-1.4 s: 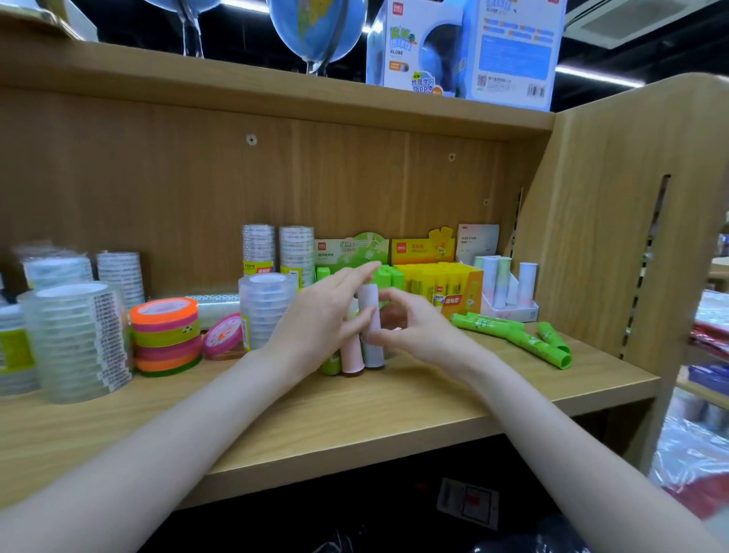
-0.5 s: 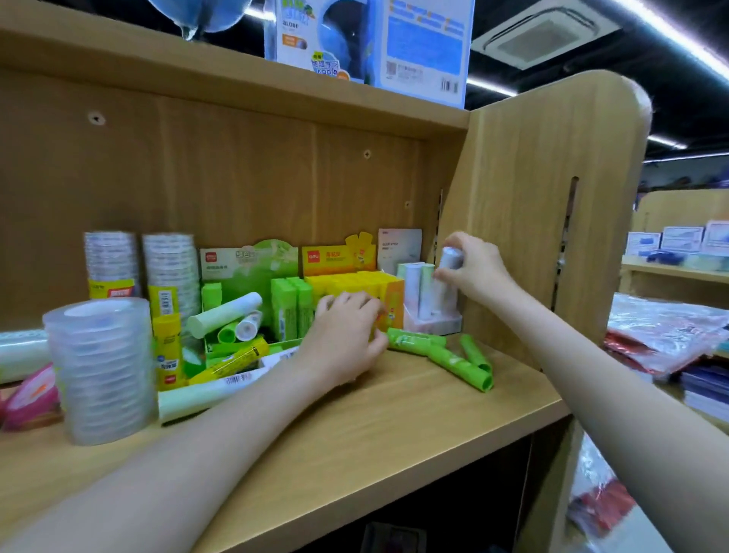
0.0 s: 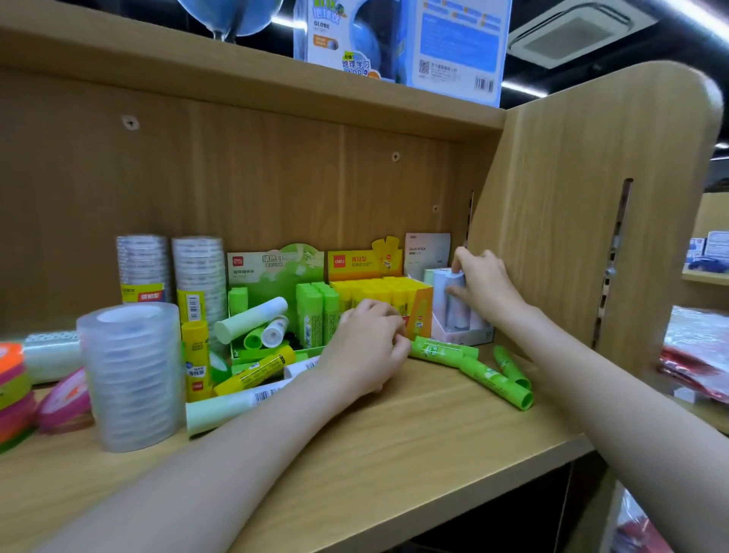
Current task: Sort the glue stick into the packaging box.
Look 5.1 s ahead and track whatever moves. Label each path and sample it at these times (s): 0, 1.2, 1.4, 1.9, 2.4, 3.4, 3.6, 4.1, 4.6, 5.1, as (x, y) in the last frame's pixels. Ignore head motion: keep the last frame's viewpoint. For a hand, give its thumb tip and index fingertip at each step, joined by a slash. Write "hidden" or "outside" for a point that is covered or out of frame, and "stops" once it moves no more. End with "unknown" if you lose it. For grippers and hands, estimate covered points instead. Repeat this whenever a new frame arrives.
pale lavender glue stick: (457, 301) (462, 302) (463, 304) (488, 308) stops
pink and green pastel glue stick: hidden hidden hidden hidden (394, 369) (464, 307) (482, 288) (451, 303) stops
bright green glue stick: (497, 383) (497, 383) (497, 383) (497, 383) (487, 393) (458, 389) stops
bright green glue stick: (510, 367) (510, 367) (510, 367) (510, 367) (515, 390) (461, 367) stops
left hand: (403, 328)/(404, 334) (400, 326)/(404, 331) (400, 325)/(404, 328) (401, 325)/(404, 328) (393, 314)/(403, 326) (398, 339)/(398, 324) (444, 375)/(456, 348) (420, 362)/(433, 343) (417, 360)/(428, 341) (416, 363)/(426, 342)
right hand: (448, 284)/(458, 270) (469, 265)/(463, 270) (466, 272)/(463, 274) (491, 280)/(471, 267) (473, 409)/(476, 381) (494, 298)/(499, 291) (496, 265)/(508, 263) (448, 272)/(459, 273) (464, 275)/(451, 269) (499, 291)/(450, 267)

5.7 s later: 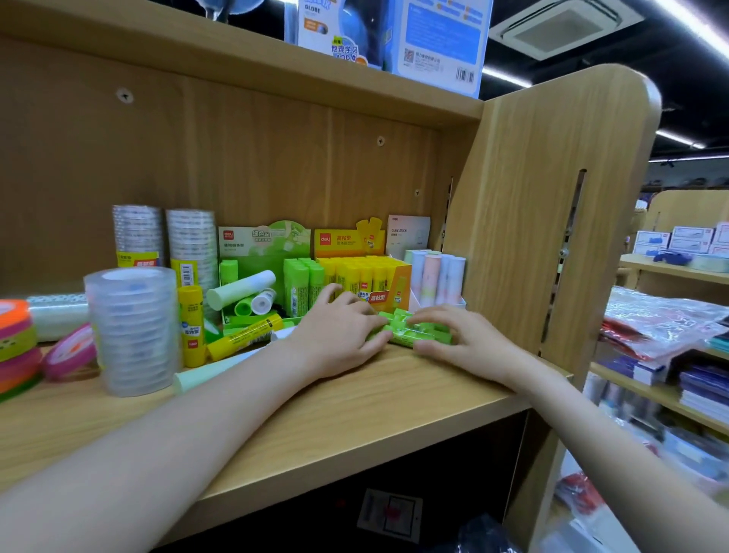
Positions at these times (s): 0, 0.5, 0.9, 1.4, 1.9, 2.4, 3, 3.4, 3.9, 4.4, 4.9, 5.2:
white-lavender glue stick: (286, 333) (296, 344) (295, 341) (403, 264) (449, 260) (446, 272) (449, 280) (450, 280) (452, 278) (456, 282) (456, 282) hidden
mint and pale blue glue stick: (219, 369) (219, 369) (219, 369) (219, 369) (219, 369) (219, 369) (219, 369) (219, 369) (219, 369) (307, 337) (312, 284) (384, 288)
bright green glue stick: (408, 339) (350, 341) (372, 342) (395, 343) (395, 343) (395, 343) (395, 343) (395, 343) (395, 343) (368, 341) (398, 340) (398, 340)
bright green glue stick: hidden (316, 346) (382, 356) (382, 356) (382, 356) (382, 356) (382, 356) (382, 356) (382, 356) (344, 340) (363, 351) (363, 351)
yellow glue stick: (245, 336) (266, 332) (282, 329) (238, 348) stops
left hand: (400, 329)/(390, 319) (300, 366)/(294, 331) (282, 351)/(286, 322) (348, 337)/(351, 302) (401, 324)/(411, 319) (396, 323)/(410, 317) (396, 322)/(409, 315) (398, 320)/(408, 317) (399, 321)/(401, 319) (301, 330)/(295, 326) (294, 302)/(282, 290) (366, 326)/(352, 291)
right hand: (413, 342)/(403, 322) (359, 323)/(337, 299) (339, 319)/(306, 313) (409, 243)/(415, 230) (443, 250)/(448, 229) (444, 258)/(452, 252) (435, 272)/(438, 260) (433, 278)/(439, 260) (449, 268)/(445, 244) (354, 354)/(339, 338) (339, 297)/(338, 267) (394, 276)/(399, 254)

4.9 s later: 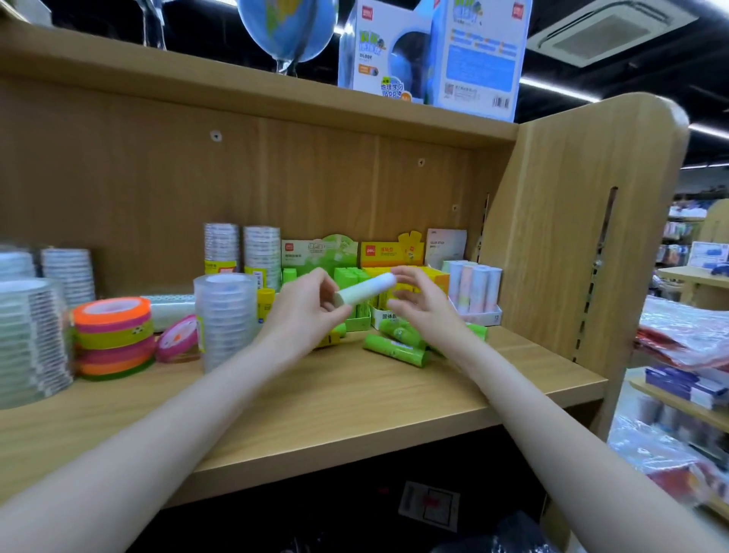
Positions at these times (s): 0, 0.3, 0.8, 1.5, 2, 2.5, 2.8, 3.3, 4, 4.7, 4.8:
mint and pale blue glue stick: (364, 290) (425, 294) (481, 266) (452, 253) (437, 268) (438, 273) (443, 276) (443, 279) (441, 280) (446, 272) (446, 272)
bright green glue stick: (402, 333) (402, 333) (402, 333) (402, 333) (402, 333) (402, 333) (402, 333) (402, 333) (402, 333) (443, 346) (430, 350)
left hand: (348, 305)/(339, 294) (410, 327)/(397, 297) (428, 316)/(429, 300) (423, 312)/(425, 315) (427, 311)/(424, 308) (439, 290)/(432, 274) (439, 289)/(434, 272) (440, 288)/(436, 272) (439, 289)/(436, 270) (431, 349)/(434, 330) (419, 354)/(420, 332)
right hand: (385, 302)/(385, 275) (435, 283)/(440, 264) (491, 251)/(501, 237) (448, 253)/(447, 230) (450, 269)/(444, 255) (440, 267)/(432, 254) (443, 263)/(437, 251) (441, 267)/(439, 260) (449, 257)/(439, 261) (448, 355)/(434, 331) (434, 360)/(418, 334)

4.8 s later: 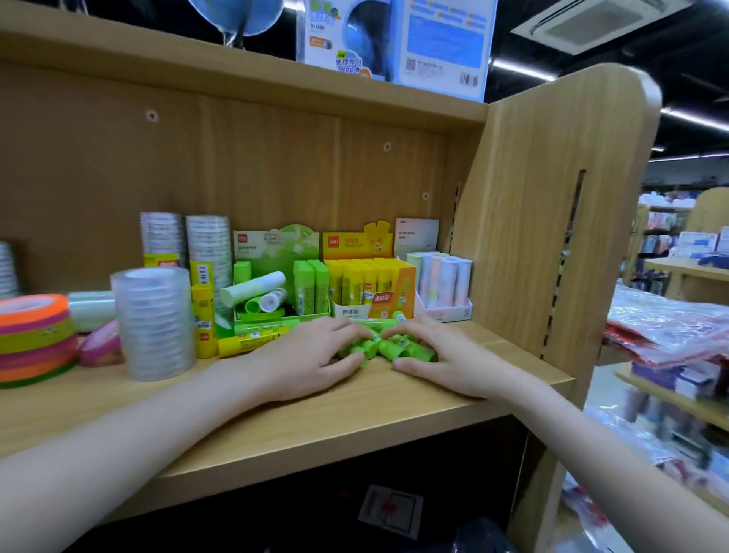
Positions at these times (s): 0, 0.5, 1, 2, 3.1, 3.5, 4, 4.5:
pink and white pastel glue stick: (272, 300) (272, 300) (325, 288) (429, 264) (424, 278) stops
bright green glue stick: (387, 349) (320, 351) stops
bright green glue stick: (415, 349) (359, 345) stops
bright green glue stick: (355, 353) (290, 363) (288, 360) (292, 369) stops
bright green glue stick: (368, 348) (306, 354) stops
left hand: (370, 354)/(378, 329) (314, 358)/(325, 322) (310, 354)/(319, 326) (361, 290)/(364, 266) (359, 288)/(365, 265) (360, 288)/(366, 267) (337, 254)/(340, 263) (276, 352)/(296, 333)
right hand: (389, 360)/(375, 332) (334, 327)/(337, 311) (270, 303)/(276, 297) (420, 260)/(425, 238) (415, 253)/(422, 256) (414, 258)/(421, 261) (423, 240)/(413, 242) (268, 280)/(245, 281)

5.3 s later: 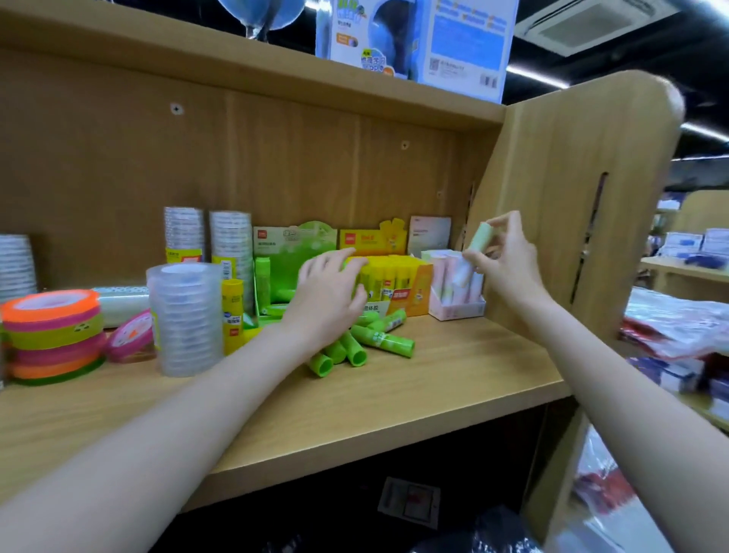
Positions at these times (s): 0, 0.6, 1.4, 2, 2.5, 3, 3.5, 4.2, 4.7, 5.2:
mint and white glue stick: (473, 251) (445, 282) stops
bright green glue stick: (295, 297) (295, 297) (295, 297) (289, 275) (300, 283) (305, 302) (310, 304) (310, 304) (313, 269) (343, 222)
left hand: (362, 279)/(367, 251) (363, 288)/(364, 259) (331, 333)/(335, 326) (314, 322)/(329, 318) (313, 318)/(310, 322) (313, 324)/(273, 349) (275, 301)/(266, 296) (212, 277)/(226, 268) (272, 328)/(261, 336) (307, 318)/(307, 317)
right hand: (465, 249)/(486, 227) (439, 258)/(446, 259) (363, 315)/(356, 311) (305, 258)/(294, 247) (310, 269)/(305, 258) (323, 304)/(314, 294) (291, 277)/(287, 269) (301, 271)/(273, 274) (328, 248)/(325, 242) (329, 239)/(353, 190)

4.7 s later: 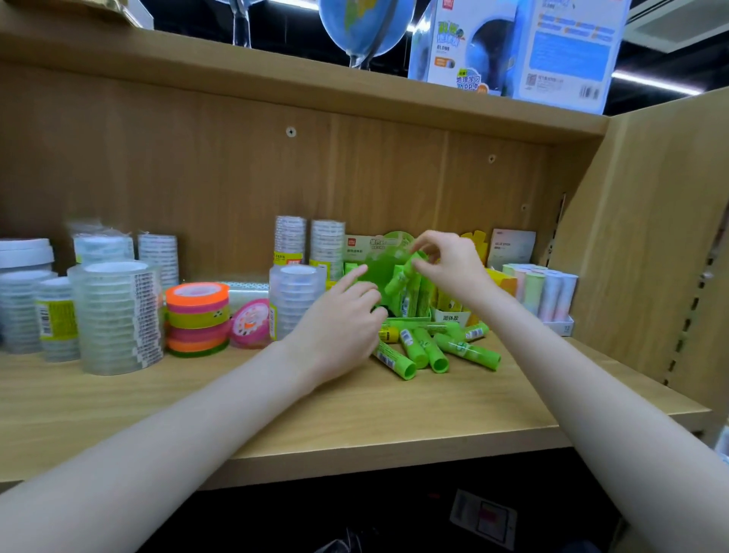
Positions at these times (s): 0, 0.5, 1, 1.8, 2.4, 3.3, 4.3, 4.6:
bright green glue stick: (469, 333) (469, 333) (469, 333) (469, 333) (469, 333) (469, 333) (395, 291) (394, 291)
bright green glue stick: (468, 351) (468, 351) (468, 351) (468, 351) (437, 252) (388, 285) stops
bright green glue stick: (401, 277) (432, 233) (388, 276) (386, 286) (386, 286) hidden hidden hidden
left hand: (365, 329)/(352, 335) (392, 322)/(389, 321) (396, 324)/(391, 323) (390, 321)/(388, 322) (392, 321)/(390, 323) stops
right hand: (414, 257)/(411, 251) (416, 249)/(440, 203) (381, 269)/(385, 255) (439, 273)/(430, 277) (430, 258)/(431, 225) (420, 250)/(413, 245) (385, 273)/(394, 267) (426, 271)/(418, 261)

